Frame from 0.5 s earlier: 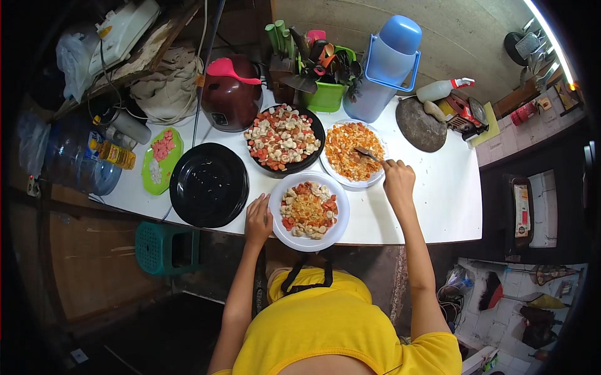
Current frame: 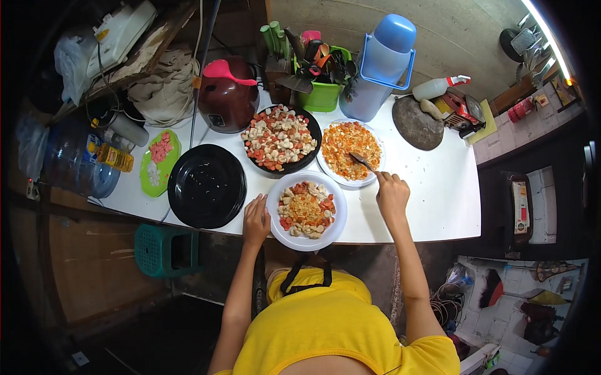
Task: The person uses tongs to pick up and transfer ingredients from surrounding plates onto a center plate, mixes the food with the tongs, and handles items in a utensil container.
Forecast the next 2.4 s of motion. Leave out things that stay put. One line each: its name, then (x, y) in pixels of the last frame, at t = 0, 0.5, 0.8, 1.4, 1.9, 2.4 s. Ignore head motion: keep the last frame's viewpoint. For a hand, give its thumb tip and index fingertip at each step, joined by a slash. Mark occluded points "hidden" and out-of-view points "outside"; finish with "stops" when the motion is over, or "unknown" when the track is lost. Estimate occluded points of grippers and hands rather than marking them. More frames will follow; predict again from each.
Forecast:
metal tongs: (368, 166) (366, 162) (358, 164) stops
left hand: (265, 210)/(265, 197) (264, 210)/(264, 198) (264, 210)/(264, 198) (263, 207)/(263, 194) (333, 85)/(327, 81) (336, 70)/(342, 61)
right hand: (384, 185)/(378, 172) (373, 181)/(376, 166) (360, 181)/(366, 169) (364, 144)/(366, 142) (363, 81)/(366, 80) (351, 81)/(356, 78)

